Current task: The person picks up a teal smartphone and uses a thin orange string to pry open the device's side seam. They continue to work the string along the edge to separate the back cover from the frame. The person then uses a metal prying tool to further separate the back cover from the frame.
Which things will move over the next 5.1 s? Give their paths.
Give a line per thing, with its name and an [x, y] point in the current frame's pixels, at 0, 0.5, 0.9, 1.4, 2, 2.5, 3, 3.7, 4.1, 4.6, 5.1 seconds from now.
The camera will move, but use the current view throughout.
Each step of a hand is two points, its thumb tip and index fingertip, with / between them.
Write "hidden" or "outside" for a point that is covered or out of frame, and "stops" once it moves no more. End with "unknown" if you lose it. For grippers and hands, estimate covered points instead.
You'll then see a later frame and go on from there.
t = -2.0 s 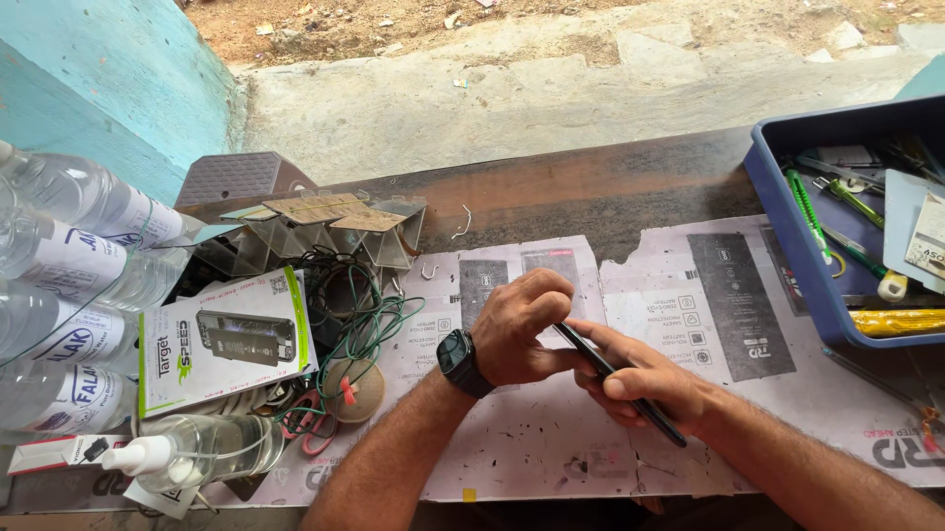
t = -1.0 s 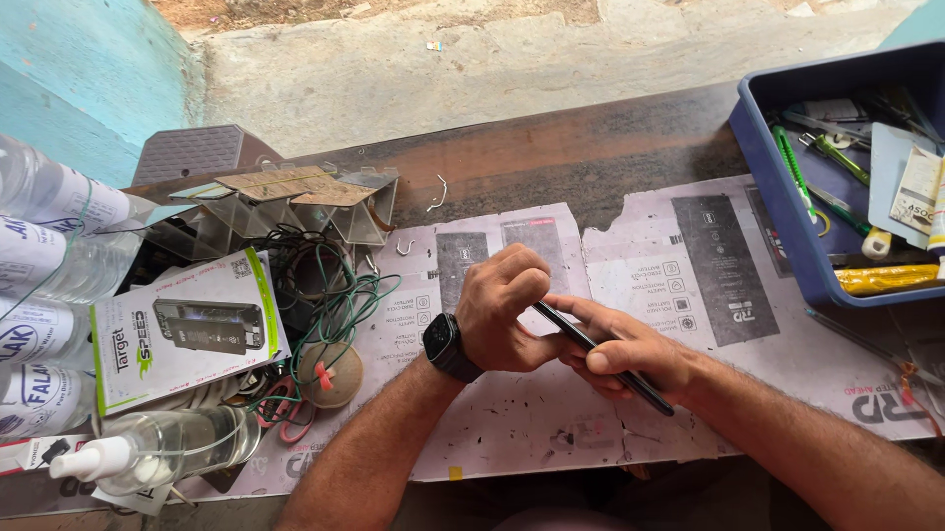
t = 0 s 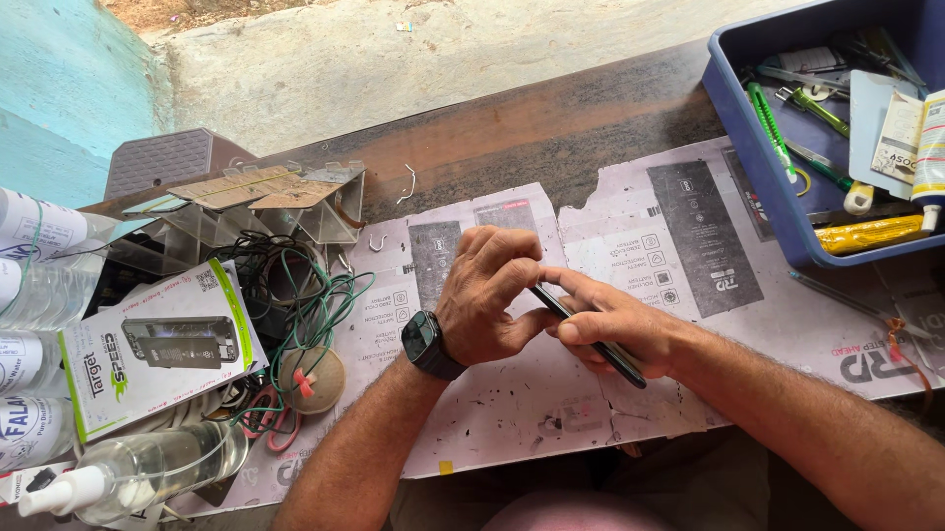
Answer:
teal smartphone with black screen: [586, 335] [595, 322] [593, 335] [589, 338] [578, 303] [592, 326] [601, 307] [584, 326] [600, 295] [597, 296] [580, 300]
left hand: [558, 315]/[544, 277] [572, 311]/[533, 270] [574, 329]/[518, 274] [583, 333]/[530, 303] [521, 297]/[532, 259] [560, 315]/[534, 295] [533, 297]/[517, 269] [504, 272]/[493, 250] [512, 286]/[493, 241] [490, 257]/[477, 233] [495, 252]/[478, 228]
right hand: [563, 327]/[528, 278] [590, 324]/[527, 283] [596, 343]/[524, 279] [588, 363]/[540, 269] [577, 356]/[559, 225] [590, 363]/[543, 254] [604, 336]/[550, 233] [581, 345]/[532, 251] [608, 305]/[548, 239] [607, 301]/[545, 255] [565, 326]/[551, 226]

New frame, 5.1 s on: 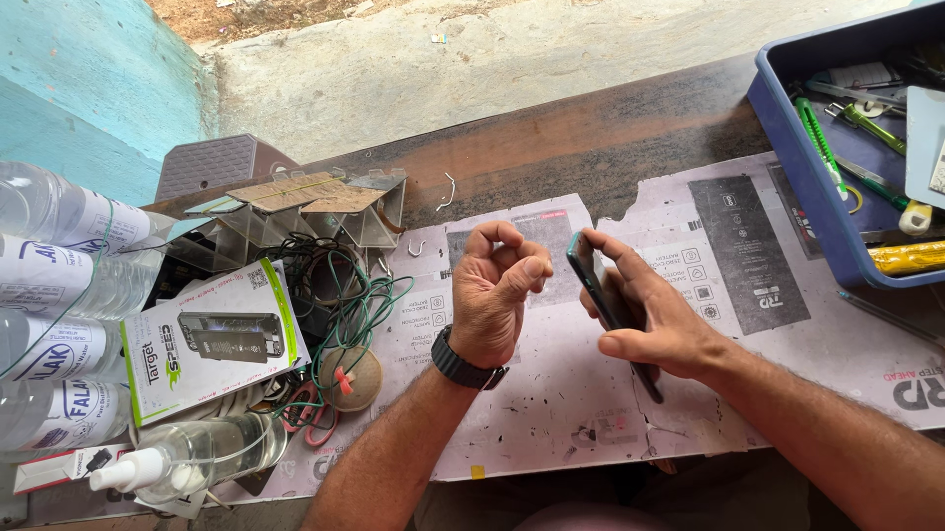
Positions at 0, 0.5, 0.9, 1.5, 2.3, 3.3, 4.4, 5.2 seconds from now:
teal smartphone with black screen: [614, 313] [564, 288] [565, 284] [594, 304] [598, 321] [605, 337] [606, 342] [598, 337]
left hand: [532, 262]/[515, 237] [516, 244]/[523, 226] [517, 244]/[524, 229] [554, 289]/[533, 254] [570, 312]/[531, 278] [594, 348]/[552, 316] [581, 353]/[546, 322] [577, 342]/[537, 300]
right hand: [600, 339]/[587, 238] [549, 317]/[568, 213] [547, 320]/[580, 211] [586, 330]/[548, 243] [596, 332]/[537, 269] [619, 377]/[539, 272] [610, 377]/[537, 289] [590, 355]/[531, 282]

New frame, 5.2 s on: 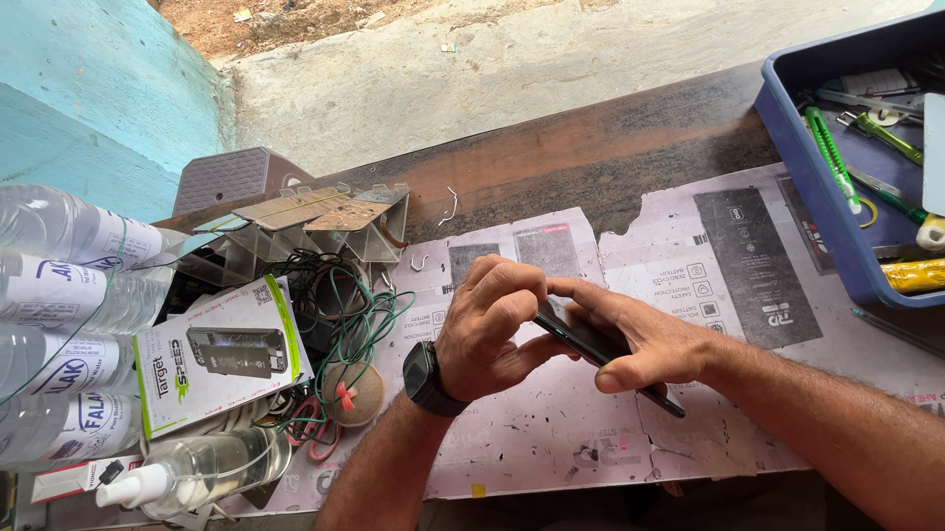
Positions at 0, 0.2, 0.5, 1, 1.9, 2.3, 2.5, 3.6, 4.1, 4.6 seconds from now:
left hand: [581, 358]/[537, 317] [584, 358]/[532, 315] [582, 347]/[531, 311] [582, 357]/[525, 319] [576, 348]/[520, 311] [574, 349]/[525, 305] [574, 346]/[532, 308] [573, 350]/[567, 320] [601, 377]/[584, 331] [606, 398]/[586, 353]
right hand: [594, 372]/[539, 292] [593, 367]/[538, 297] [593, 363]/[536, 299] [590, 360]/[536, 304] [585, 357]/[535, 301] [582, 361]/[536, 295] [581, 359]/[538, 296] [568, 309]/[526, 300] [566, 319]/[525, 308] [569, 317]/[518, 306]

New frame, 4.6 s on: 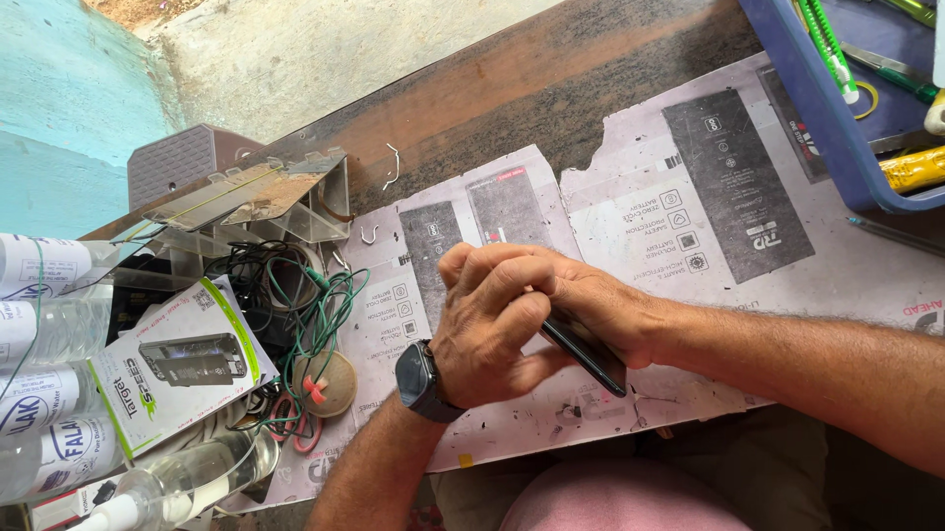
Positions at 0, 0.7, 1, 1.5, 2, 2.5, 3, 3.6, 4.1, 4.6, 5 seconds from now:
teal smartphone with black screen: [560, 330] [558, 324] [538, 307] [542, 301] [542, 308] stops
left hand: [580, 361]/[544, 322] [579, 361]/[552, 334] [595, 374]/[576, 346] [614, 392]/[581, 364] [585, 373]/[591, 367] [591, 388]/[603, 380] [588, 386]/[603, 383] [599, 389]/[602, 397] [590, 379]/[597, 379] [578, 372]/[589, 366] [584, 377]/[592, 365]
right hand: [521, 285]/[470, 278] [514, 276]/[485, 274] [516, 266]/[497, 270] [522, 240]/[501, 276] [516, 259]/[518, 288] [522, 251]/[516, 289] [521, 250]/[514, 292] [527, 253]/[525, 296] [522, 256]/[523, 290] [516, 257]/[505, 297] [515, 256]/[502, 296]

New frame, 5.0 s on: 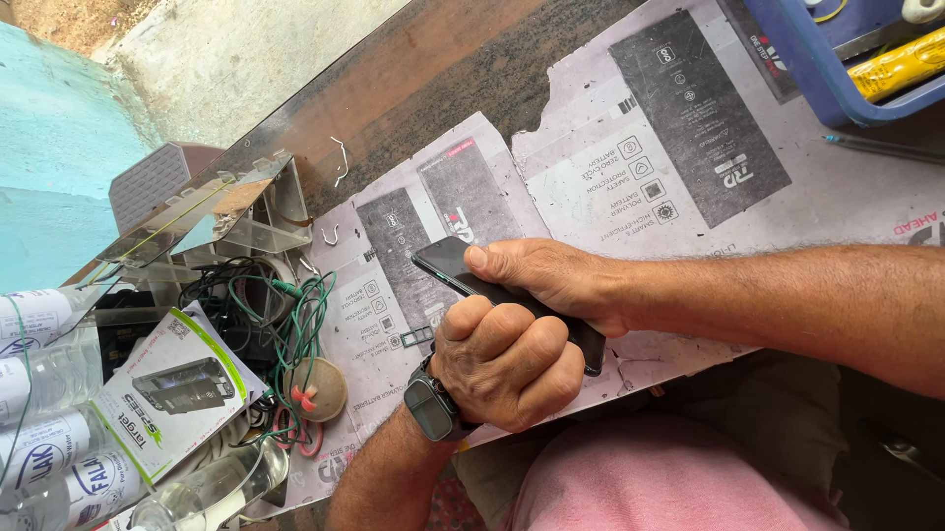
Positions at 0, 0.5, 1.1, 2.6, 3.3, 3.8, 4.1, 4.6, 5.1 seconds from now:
teal smartphone with black screen: [511, 302] [510, 301] [516, 299] [518, 302] [527, 293] [523, 290] [516, 286] [526, 301] [539, 316]
left hand: [560, 368]/[562, 359] [560, 355]/[560, 355] [545, 354]/[556, 356] [495, 311]/[474, 328] [488, 299]/[481, 309] [477, 307]/[478, 316] [473, 312]/[472, 316] [480, 327]/[485, 331] [496, 325]/[500, 328]
right hand: [475, 246]/[472, 289] [477, 242]/[476, 286] [480, 249]/[492, 283] [530, 261]/[482, 234] [551, 252]/[491, 234] [549, 253]/[486, 227] [557, 253]/[489, 224] [556, 267]/[487, 237] [504, 292]/[485, 270]

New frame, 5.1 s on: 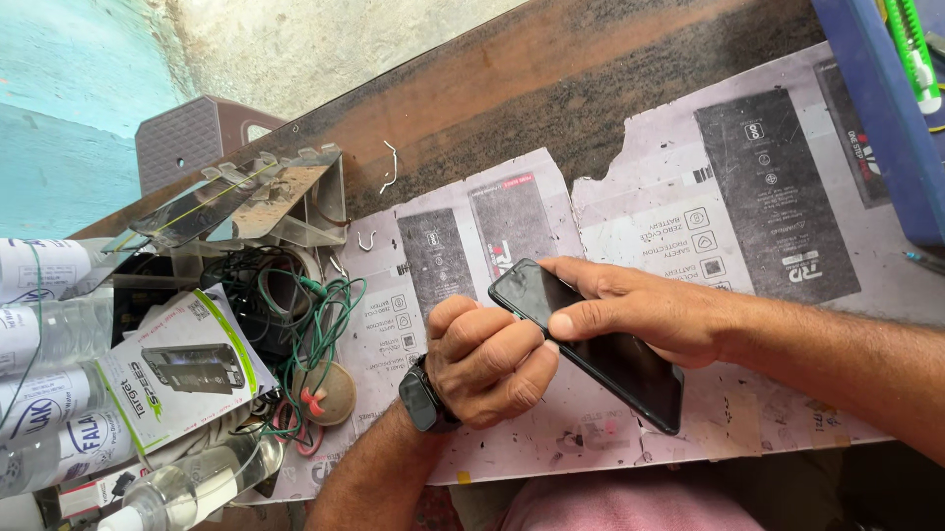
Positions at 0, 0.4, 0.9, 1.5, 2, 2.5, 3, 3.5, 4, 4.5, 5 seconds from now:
teal smartphone with black screen: [588, 347] [591, 346] [595, 344] [595, 346] [591, 334] [603, 339] [613, 353] stops
left hand: [542, 349]/[550, 356] [550, 346]/[558, 348] [560, 351]/[565, 351] [554, 353]/[559, 348] [568, 341]/[578, 341] [577, 314]/[558, 323] [566, 329]/[524, 331] [565, 325]/[521, 334] [560, 330]/[522, 346] [565, 317]/[520, 324] [566, 317]/[519, 320]
right hand: [557, 317]/[526, 282] [555, 305]/[522, 295] [549, 306]/[527, 299] [545, 287]/[553, 321] [548, 262]/[539, 304] [546, 268]/[546, 315] [551, 292]/[563, 332] [556, 294]/[558, 329] [553, 310]/[547, 323] [552, 305]/[550, 327] [551, 300]/[553, 334]

